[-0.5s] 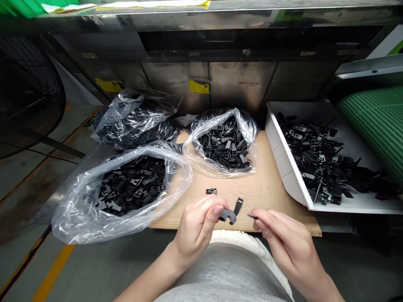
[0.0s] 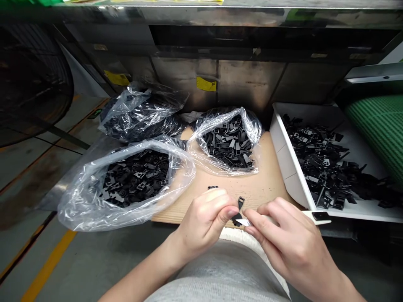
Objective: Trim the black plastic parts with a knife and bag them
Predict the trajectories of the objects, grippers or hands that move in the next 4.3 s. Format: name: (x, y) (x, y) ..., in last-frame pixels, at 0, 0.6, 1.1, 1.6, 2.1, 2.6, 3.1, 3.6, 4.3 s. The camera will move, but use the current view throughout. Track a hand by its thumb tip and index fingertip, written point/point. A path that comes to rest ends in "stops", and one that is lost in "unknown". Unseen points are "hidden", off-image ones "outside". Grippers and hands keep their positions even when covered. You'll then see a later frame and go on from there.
slim utility knife: (280, 221) (280, 215) (263, 232) (255, 226) (248, 214) (262, 194) (262, 218) (264, 221) (253, 199)
black plastic hook-shaped part: (236, 217) (237, 222) (189, 183) hidden hidden hidden hidden hidden hidden
black plastic boxy clip: (213, 187) (213, 187) (213, 187) (215, 188) (237, 202) (237, 220) (238, 207) (240, 210) (235, 204)
left hand: (238, 207)/(237, 222) (239, 207)/(239, 226) (178, 179)/(185, 184) (215, 191)/(217, 189) (237, 209)/(240, 204) (237, 222)/(242, 215) (236, 215)/(245, 205) (238, 216)/(244, 204) (233, 208)/(240, 196)
right hand: (251, 226)/(242, 214) (256, 229)/(248, 222) (264, 236)/(250, 223) (255, 203)/(246, 204) (252, 219)/(242, 214) (260, 203)/(254, 199) (249, 210)/(242, 218) (250, 213)/(246, 227) (242, 199)/(242, 209)

